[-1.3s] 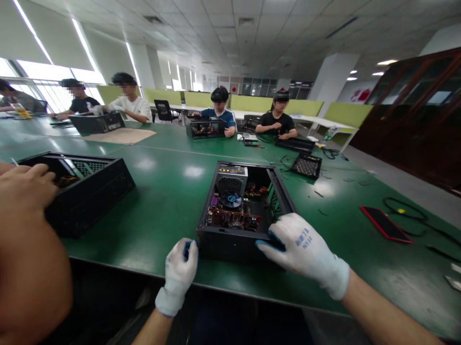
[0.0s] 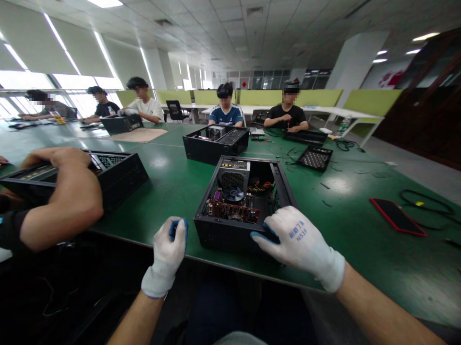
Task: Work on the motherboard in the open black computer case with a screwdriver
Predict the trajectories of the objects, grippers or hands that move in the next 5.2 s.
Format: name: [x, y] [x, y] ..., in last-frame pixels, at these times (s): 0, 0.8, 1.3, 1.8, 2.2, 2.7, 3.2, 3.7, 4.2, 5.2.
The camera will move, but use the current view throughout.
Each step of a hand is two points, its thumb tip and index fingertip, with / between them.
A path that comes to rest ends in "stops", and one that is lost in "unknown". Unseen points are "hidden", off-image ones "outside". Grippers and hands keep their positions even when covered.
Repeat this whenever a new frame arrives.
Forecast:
black computer case with red graphics card: [243, 204] [256, 228] [256, 229] [261, 233] stops
CPU cooler with dark blue fan: [233, 194] [233, 194] [233, 194] [232, 213] [258, 206] [263, 196] [265, 193] [265, 190] [264, 193] [262, 195]
left hand: [182, 221]/[184, 226] [239, 255]/[229, 264] [241, 260]/[231, 266] [240, 257]/[230, 265] [240, 258]/[233, 264] [239, 256]/[230, 264] [242, 257]/[234, 259] [242, 220]/[242, 213] [233, 223]/[241, 211] [238, 221]/[241, 214]
right hand: [254, 236]/[271, 233] [277, 292]/[290, 289] [259, 242]/[261, 229] [241, 224]/[241, 224] [262, 218]/[262, 215] [265, 201]/[264, 199] [257, 195]/[264, 193] [259, 191]/[262, 190] [260, 193]/[261, 190] [259, 196]/[260, 191]

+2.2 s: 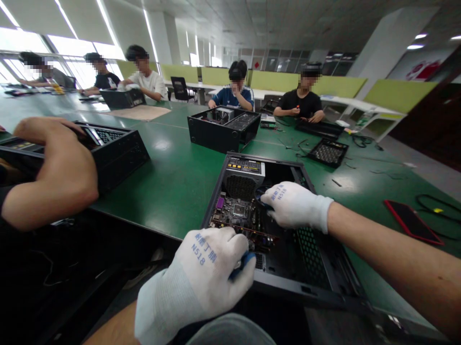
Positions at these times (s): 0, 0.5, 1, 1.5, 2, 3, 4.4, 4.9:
CPU cooler with dark blue fan: [265, 198] [271, 188] [273, 185] [275, 182] [273, 185] stops
left hand: [248, 257]/[239, 262] [247, 254]/[236, 262] [250, 255]/[241, 256] [248, 212]/[247, 204] [237, 213]/[245, 202] [242, 211]/[246, 205] [240, 218]/[245, 208] [255, 214]/[252, 199]
right hand: [271, 212]/[270, 209] [274, 194]/[273, 192] [267, 186]/[274, 186] [271, 183]/[273, 182] [272, 185]/[273, 182] [270, 188]/[271, 183] [270, 189]/[271, 185] [304, 180]/[305, 169]

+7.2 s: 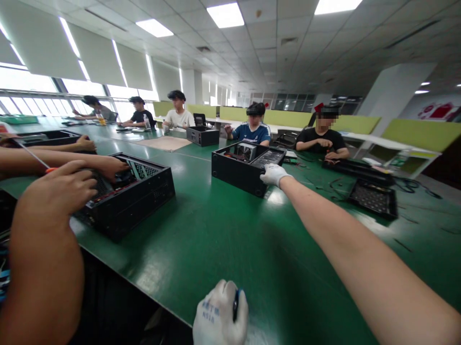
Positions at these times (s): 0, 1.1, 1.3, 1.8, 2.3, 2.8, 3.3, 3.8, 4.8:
large black computer case with blue motherboard: [247, 167] [321, 269] [332, 277] [362, 319] outside outside stops
CPU cooler with black fan: hidden [310, 236] [310, 236] [310, 236] [310, 236] [294, 263] [312, 243] [308, 228] [315, 233]
left hand: [237, 290]/[237, 298] [273, 266]/[261, 251] [275, 287]/[269, 279] outside outside outside outside outside [296, 277]/[291, 262]
right hand: [260, 176]/[262, 170] outside outside outside unknown

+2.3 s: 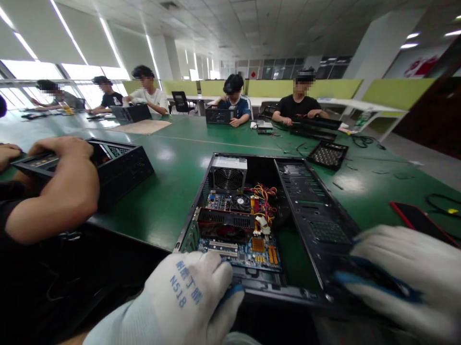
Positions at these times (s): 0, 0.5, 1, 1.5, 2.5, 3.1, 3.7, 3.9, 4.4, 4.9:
CPU cooler with black fan: [241, 202] [241, 202] [253, 186] [255, 177] [255, 180] [253, 180] [251, 181] stops
left hand: [233, 286]/[224, 288] [239, 278]/[228, 283] [237, 280]/[228, 282] [237, 279]/[229, 283] [243, 211]/[244, 204] [241, 214]/[244, 204] [239, 214]/[241, 206] [239, 214]/[241, 206] [240, 215]/[241, 206] [239, 218]/[241, 206]

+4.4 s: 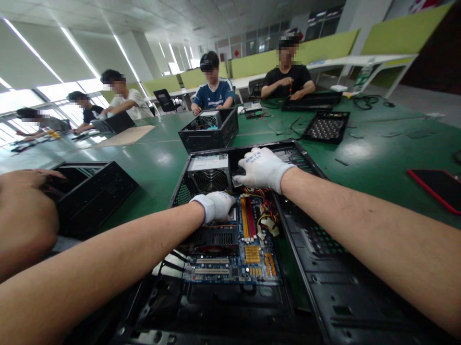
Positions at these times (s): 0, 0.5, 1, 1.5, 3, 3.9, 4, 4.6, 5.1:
large black computer case with blue motherboard: [254, 247] [254, 247] [254, 247] [261, 246] [91, 195] stops
small black computer case with green motherboard: [209, 130] [209, 130] [209, 130] [209, 130] [209, 130] [207, 138] [207, 141] [219, 200] [238, 236]
CPU cooler with black fan: [241, 176] [241, 176] [242, 175] [59, 181] [59, 181] [59, 181] [59, 181] hidden hidden
left hand: [230, 220]/[232, 207] [230, 223]/[232, 208] [233, 222]/[233, 206] [227, 206]/[224, 199] [183, 246]/[186, 241] unknown
right hand: [234, 177]/[244, 170] [235, 178]/[243, 170] [234, 178]/[243, 170] [274, 169]/[281, 152] [176, 167]/[184, 165] [206, 143]/[213, 136] [206, 146]/[213, 139] [222, 225]/[242, 223] [267, 323]/[280, 321]

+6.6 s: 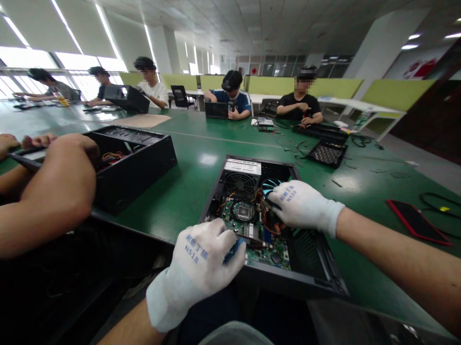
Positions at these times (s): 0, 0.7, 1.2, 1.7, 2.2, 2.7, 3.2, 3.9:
CPU cooler with turquoise fan: [273, 192] [271, 186] [270, 188] [265, 188] stops
left hand: [240, 241]/[228, 250] [240, 241]/[227, 251] [251, 218]/[250, 211] [244, 216]/[251, 204] [243, 213]/[250, 202] unknown
right hand: [272, 207]/[278, 207] [269, 190]/[275, 185] [268, 186]/[274, 182] [268, 189]/[272, 184] stops

